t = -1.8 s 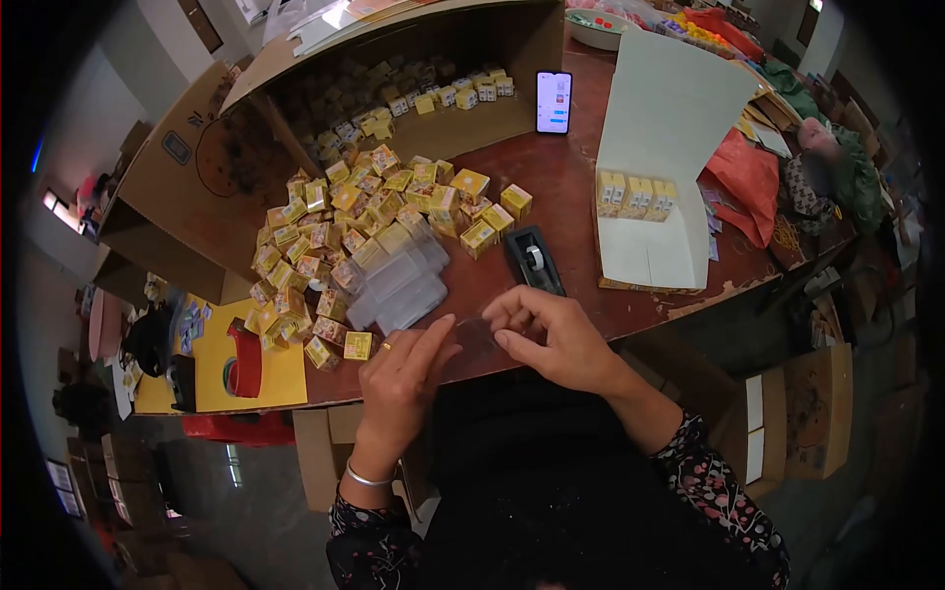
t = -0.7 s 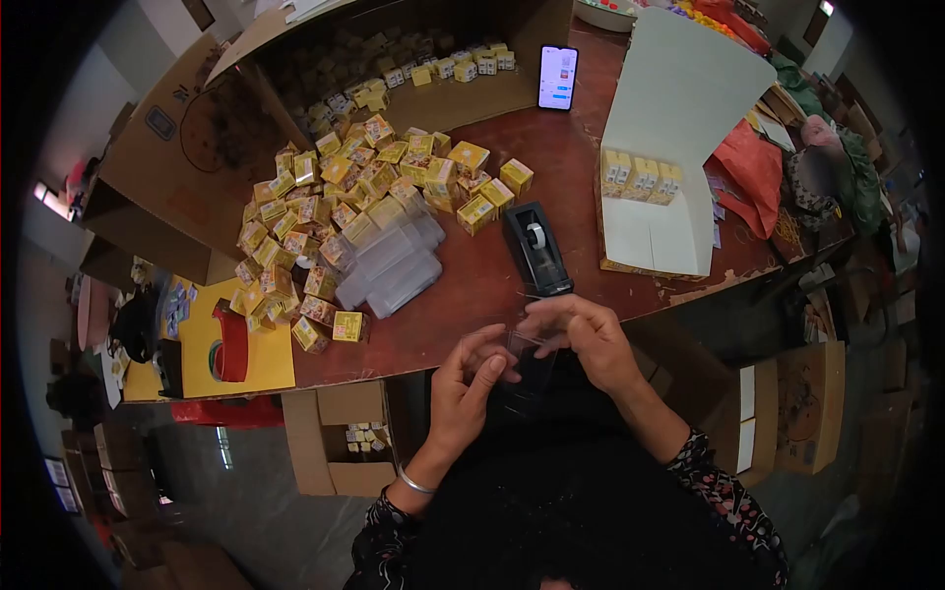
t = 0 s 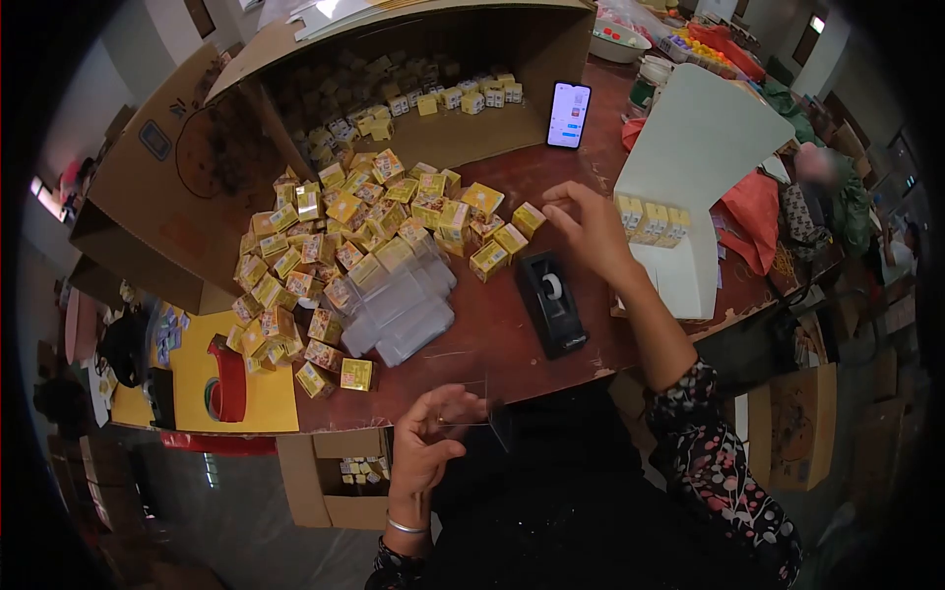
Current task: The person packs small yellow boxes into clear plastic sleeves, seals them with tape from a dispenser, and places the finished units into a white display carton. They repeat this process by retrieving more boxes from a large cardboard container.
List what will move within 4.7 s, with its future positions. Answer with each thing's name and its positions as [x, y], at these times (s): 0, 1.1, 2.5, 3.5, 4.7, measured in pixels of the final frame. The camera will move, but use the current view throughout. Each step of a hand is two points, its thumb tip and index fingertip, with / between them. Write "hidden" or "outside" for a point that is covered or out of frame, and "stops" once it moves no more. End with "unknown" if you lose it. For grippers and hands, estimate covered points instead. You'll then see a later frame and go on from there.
clear plastic sleeve: [470, 410] [480, 400] [538, 395] [545, 416] [550, 474]
small yellow box: [489, 260] [558, 349] [561, 385] [543, 405] [548, 467]
left hand: [466, 451]/[456, 386] [485, 413]/[458, 369] [547, 434]/[520, 366] [536, 427]/[512, 371] [537, 452]/[538, 443]
right hand: [546, 210]/[547, 198] [576, 348]/[546, 309] [587, 395]/[571, 365] [570, 430]/[560, 358] [549, 451]/[556, 446]

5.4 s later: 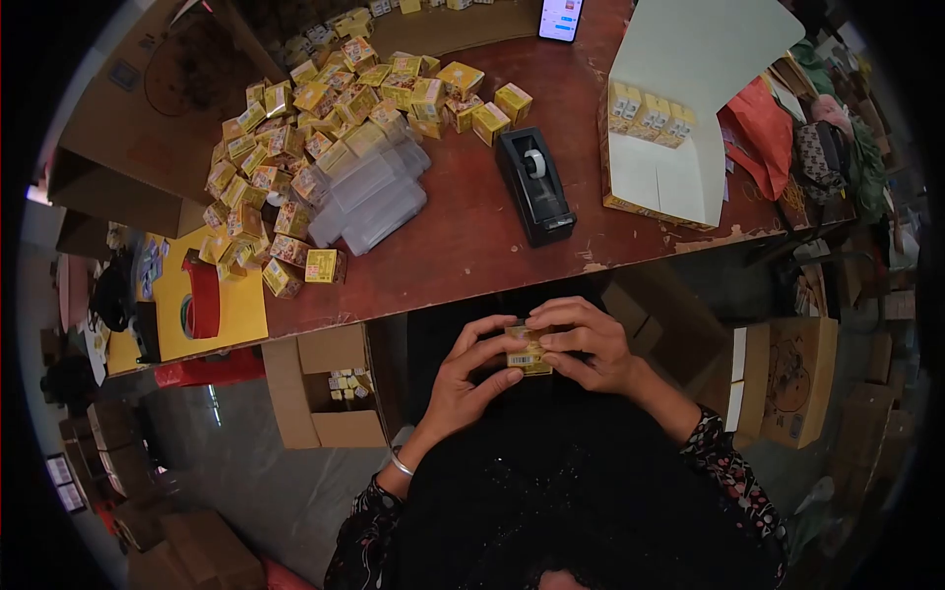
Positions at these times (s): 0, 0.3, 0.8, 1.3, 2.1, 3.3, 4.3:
clear plastic sleeve: [529, 361] [539, 294] [549, 290] [549, 287] [538, 263] [482, 254] [444, 237]
small yellow box: [529, 353] [540, 289] [555, 283] [553, 279] [541, 256] [489, 264] [453, 249]
left hand: [520, 377]/[524, 342] [528, 315]/[536, 285] [540, 290]/[556, 267] [540, 286]/[552, 261] [539, 295]/[551, 278] [496, 299]/[449, 226] [454, 275]/[418, 230]
right hand: [544, 361]/[543, 344] [594, 202]/[591, 193] [568, 209]/[566, 215] [568, 232]/[568, 233] [570, 280]/[562, 254] [511, 298]/[508, 249] [490, 41]/[497, 28]

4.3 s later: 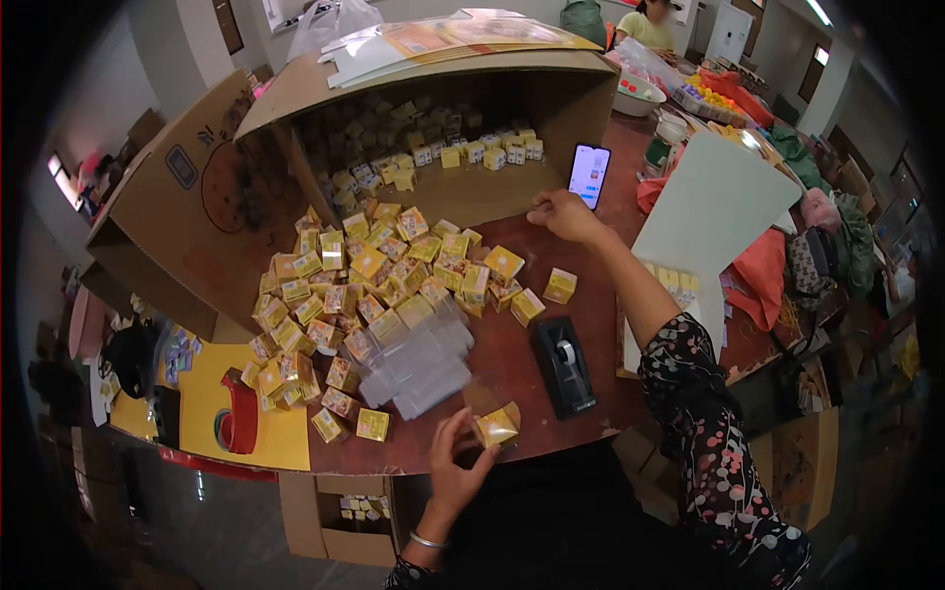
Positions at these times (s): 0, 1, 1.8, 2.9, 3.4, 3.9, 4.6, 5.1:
clear plastic sleeve: [490, 416] [471, 407] [501, 505] [505, 525] [577, 464] [574, 475] [565, 535] [567, 543]
small yellow box: [498, 426] [477, 413] [507, 512] [511, 532] [579, 469] [578, 493] [567, 548] [567, 554]
yellow and white keychain toy: hidden [498, 197] [595, 422] [600, 529] [630, 462] [582, 475] [565, 526] [566, 536]
left hand: [497, 447]/[468, 409] [485, 436]/[444, 405] [475, 525]/[483, 455] [447, 506]/[531, 451] [576, 492]/[557, 427] [570, 495]/[536, 435] [554, 526]/[554, 510] [559, 543]/[555, 528]
right hand: [528, 221]/[533, 205] [500, 204]/[495, 183] [615, 435]/[610, 422] [612, 530]/[623, 521] [625, 472]/[657, 470] [598, 486]/[598, 441] [572, 523]/[576, 512] [573, 538]/[580, 525]

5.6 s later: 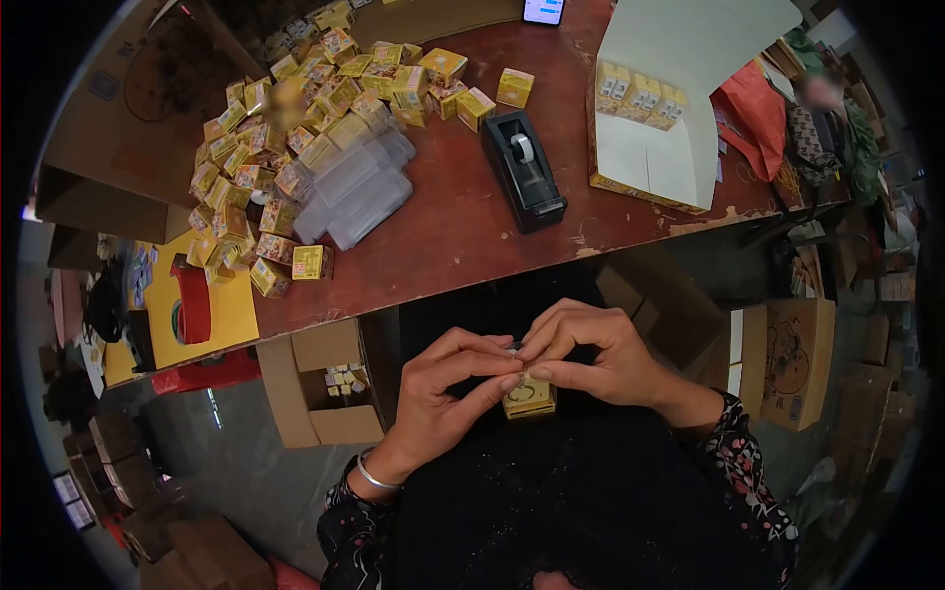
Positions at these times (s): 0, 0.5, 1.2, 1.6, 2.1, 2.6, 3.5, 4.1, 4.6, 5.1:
clear plastic sleeve: [529, 388] [524, 361] [539, 286] [538, 285] [522, 262] [521, 263] [545, 247] [706, 124] [693, 104] [684, 105]
small yellow box: [530, 404] [525, 385] [529, 305] [527, 305] [522, 287] [506, 276] [520, 225] [702, 133] [690, 124] [679, 117]
yellow and white keychain toy: [527, 383] [523, 352] [546, 276] [544, 274] [524, 251] [527, 256] [566, 262] [708, 117] [693, 98] [686, 97]
left hand: [514, 384]/[518, 365] [511, 386]/[518, 353] [532, 283]/[550, 259] [530, 279]/[548, 252] [518, 294]/[528, 265] [526, 299]/[531, 283] [566, 309]/[586, 312] [617, 216]/[635, 184] [617, 213]/[629, 183] [624, 213]/[629, 184]
right hand: [536, 377]/[541, 368] [576, 313]/[568, 291] [559, 187]/[561, 189] [554, 219]/[557, 225] [574, 260]/[570, 258] [550, 278]/[558, 237] [606, 235]/[567, 218] [720, 141]/[714, 100] [699, 106]/[700, 81] [691, 109]/[689, 88]

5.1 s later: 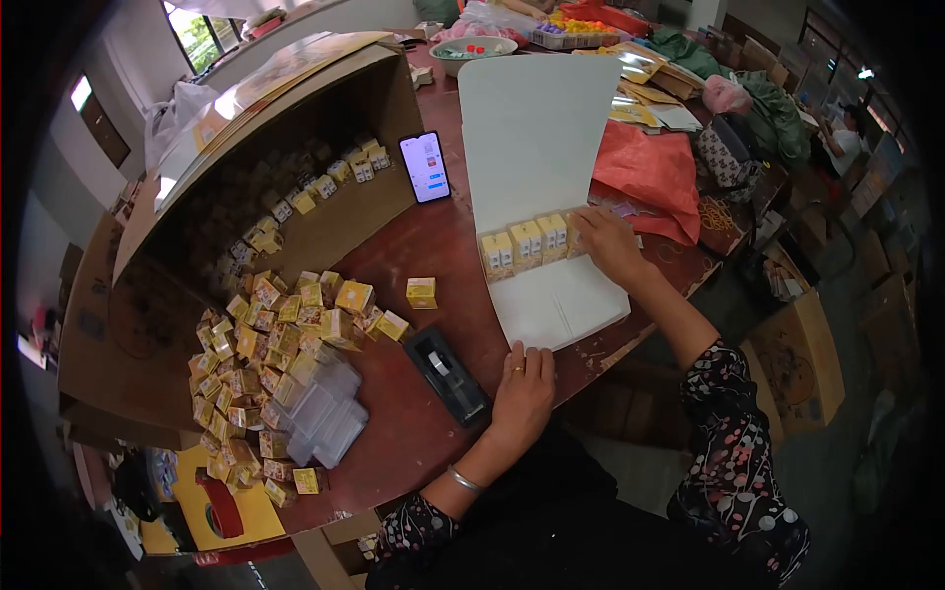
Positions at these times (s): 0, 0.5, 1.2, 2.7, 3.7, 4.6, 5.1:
clear plastic sleeve: hidden hidden [320, 403] [354, 497] [428, 494] [312, 563] [347, 540]
small yellow box: [307, 481] [307, 481] [307, 481] [307, 481] [307, 481] [306, 484] [321, 510]
left hand: [547, 378]/[542, 350] [514, 396]/[509, 362] [321, 413]/[287, 374] [352, 501]/[331, 477] [409, 525]/[416, 483] [309, 580]/[286, 554] [351, 545]/[310, 513]
right hand: [585, 236]/[575, 217] [581, 235]/[578, 202] [450, 473]/[439, 465] [404, 523]/[363, 478] [439, 473]/[434, 476] [313, 496]/[297, 471] [348, 524]/[314, 508]

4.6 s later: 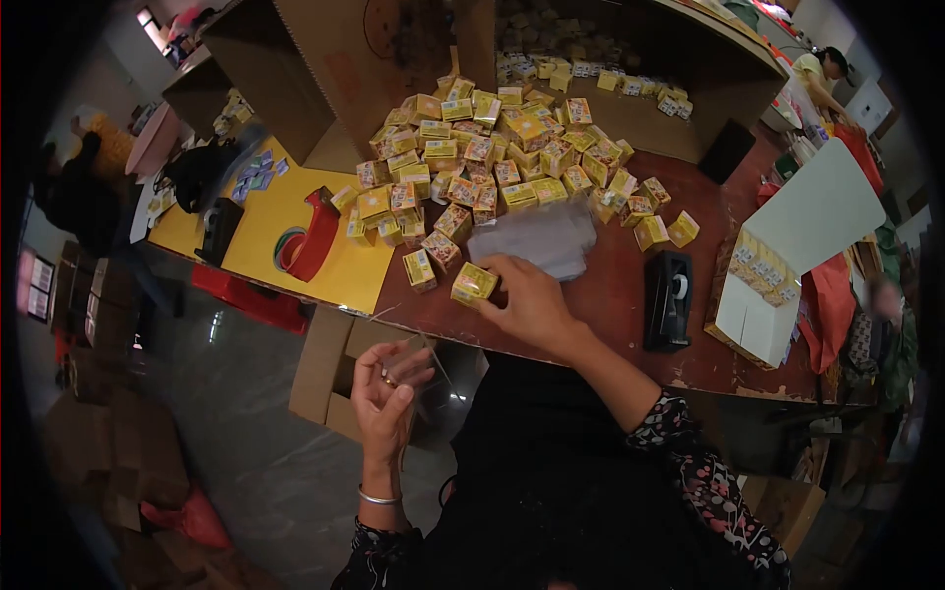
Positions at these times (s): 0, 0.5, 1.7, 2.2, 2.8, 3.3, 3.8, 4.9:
clear plastic sleeve: [424, 369] [519, 371] [594, 423] [591, 439] [594, 440] [599, 419] [658, 388] [667, 361]
small yellow box: [474, 286] [563, 328] [603, 415] [600, 429] [602, 433] [609, 410] [673, 385] [684, 361]
left hand: [408, 385]/[390, 338] [520, 379]/[501, 316] [583, 410]/[586, 397] [582, 425]/[583, 414] [587, 422]/[592, 411] [586, 430]/[596, 406] [649, 389]/[667, 376] [650, 384]/[670, 371]
right hand: [479, 302]/[485, 266] [575, 355]/[578, 314] [605, 412]/[606, 400] [594, 426]/[602, 412] [600, 422]/[605, 417] [635, 403]/[646, 386] [680, 328]/[679, 331] [691, 384]/[685, 380]

